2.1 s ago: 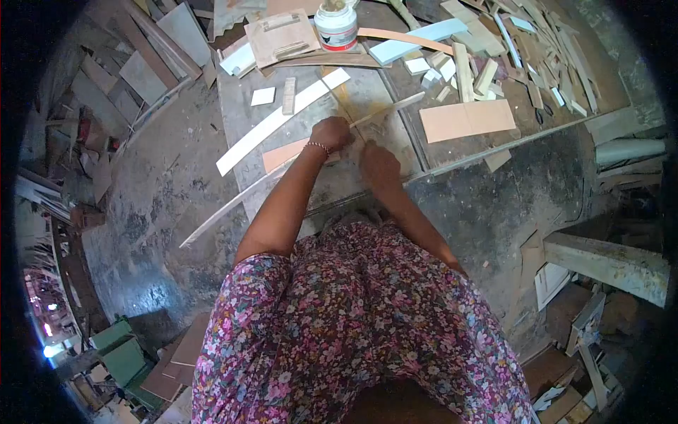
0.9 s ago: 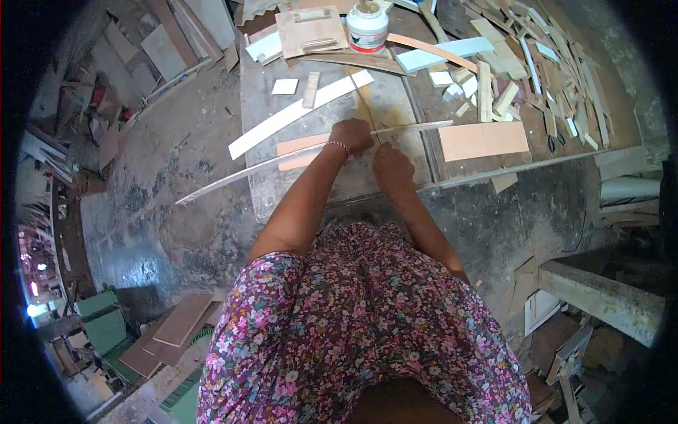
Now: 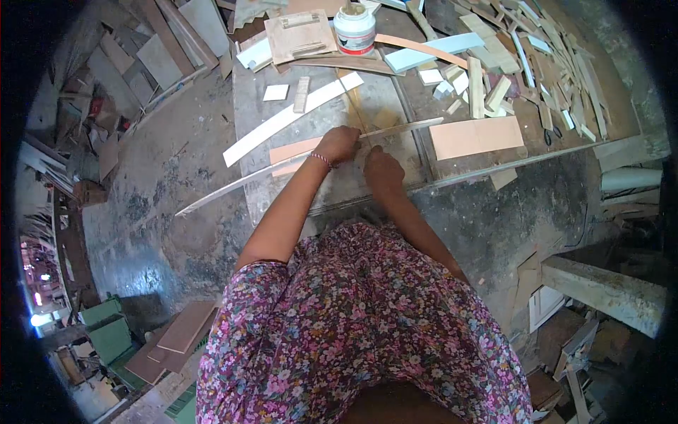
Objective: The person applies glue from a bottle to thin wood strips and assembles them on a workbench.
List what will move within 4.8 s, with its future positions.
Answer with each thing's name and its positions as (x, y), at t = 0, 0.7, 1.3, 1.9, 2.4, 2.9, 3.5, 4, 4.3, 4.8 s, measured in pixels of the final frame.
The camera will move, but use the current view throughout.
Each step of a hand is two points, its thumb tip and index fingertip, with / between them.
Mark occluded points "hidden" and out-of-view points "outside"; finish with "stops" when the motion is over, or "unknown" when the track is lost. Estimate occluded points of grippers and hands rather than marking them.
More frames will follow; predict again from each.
thin hacksaw blade: (356, 112) (355, 111) (355, 109) (357, 114) (364, 129) (360, 115) (360, 119) (365, 133) (360, 118) (363, 129)
right hand: (371, 156)/(377, 159) (372, 158)/(377, 157) (372, 155)/(376, 156) (372, 164)/(377, 163) (373, 176)/(378, 169) (370, 158)/(375, 157) (373, 165)/(377, 163) (373, 168)/(378, 169) (373, 163)/(377, 160) (375, 171)/(381, 169)

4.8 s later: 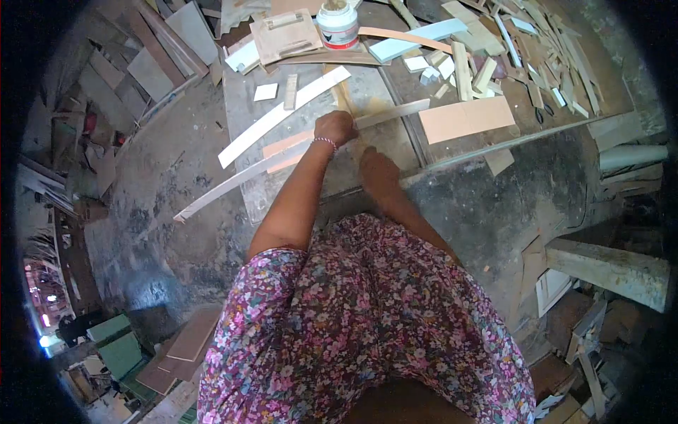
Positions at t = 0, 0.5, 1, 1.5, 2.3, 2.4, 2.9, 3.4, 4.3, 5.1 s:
thin hacksaw blade: (352, 119) (345, 100) (341, 96) (353, 117) (350, 110) (350, 113) (347, 105) (340, 96) (346, 104) (341, 97)
right hand: (367, 158)/(373, 157) (361, 143)/(365, 144) (357, 139)/(363, 139) (368, 157)/(372, 158) (366, 152)/(369, 151) (366, 156)/(371, 156) (361, 144)/(365, 144) (357, 134)/(362, 135) (362, 146)/(366, 146) (358, 139)/(361, 138)

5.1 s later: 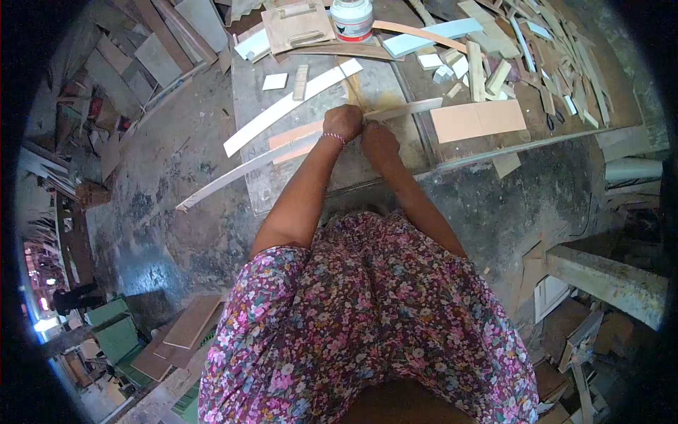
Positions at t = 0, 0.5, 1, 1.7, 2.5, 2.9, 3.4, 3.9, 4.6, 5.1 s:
thin hacksaw blade: (353, 90) (358, 103) (361, 109) (362, 110) (362, 112) (350, 90) (354, 98) (361, 109) (353, 93) (350, 89)
right hand: (367, 134)/(370, 133) (374, 144)/(377, 146) (377, 148)/(381, 151) (376, 152)/(380, 151) (372, 154)/(378, 152) (368, 132)/(370, 135) (371, 136)/(374, 138) (374, 150)/(378, 151) (370, 138)/(373, 139) (366, 131)/(370, 135)

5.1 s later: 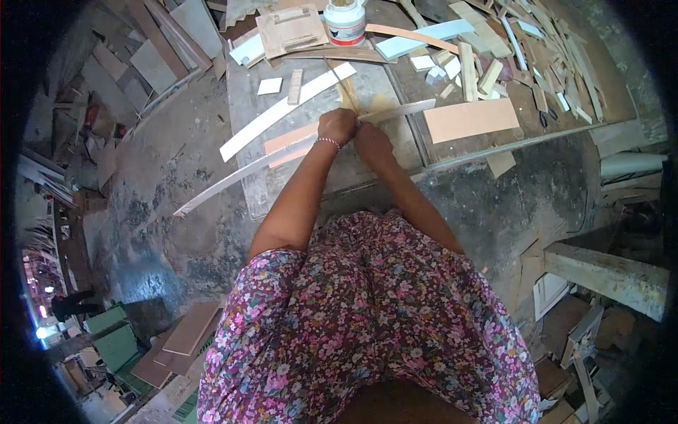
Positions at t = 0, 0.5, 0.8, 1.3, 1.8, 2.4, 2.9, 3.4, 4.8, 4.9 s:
thin hacksaw blade: (344, 92) (355, 112) (352, 107) (354, 109) (348, 94) (347, 95) (355, 111) (351, 105) stops
right hand: (361, 133)/(365, 137) (366, 153)/(371, 153) (367, 148)/(371, 149) (369, 147)/(373, 149) (363, 133)/(365, 136) (361, 136)/(364, 139) (366, 151)/(371, 152) (364, 145)/(367, 146) stops

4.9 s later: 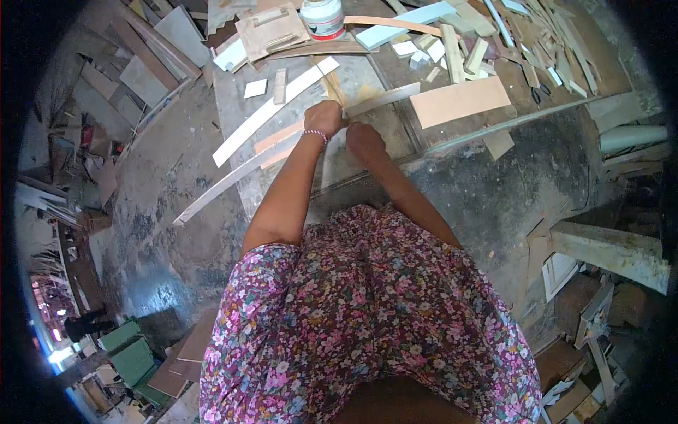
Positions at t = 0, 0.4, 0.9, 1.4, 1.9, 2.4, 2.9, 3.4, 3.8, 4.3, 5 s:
thin hacksaw blade: (335, 93) (342, 110) (338, 94) (347, 117) (335, 90) (339, 103) (334, 91) (341, 103) (335, 90) (340, 103) (331, 86)
right hand: (350, 133)/(356, 136) (359, 154)/(364, 152) (352, 136)/(357, 136) (366, 161)/(371, 156) (349, 127)/(355, 125) (358, 142)/(363, 140) (348, 124)/(352, 125) (358, 142)/(363, 142) (351, 129)/(356, 132) (357, 138)/(363, 140) (349, 125)/(351, 126)

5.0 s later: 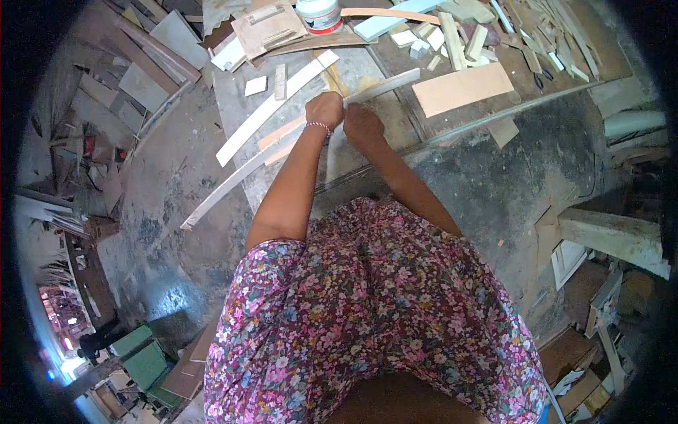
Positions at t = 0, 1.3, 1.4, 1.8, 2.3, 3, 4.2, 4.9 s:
thin hacksaw blade: (332, 78) (346, 101) (346, 100) (342, 91) (339, 88) stops
right hand: (352, 117)/(354, 117) (364, 137)/(371, 137) (362, 133)/(368, 134) (359, 130)/(362, 131) (359, 129)/(364, 129) (348, 112)/(353, 114) stops

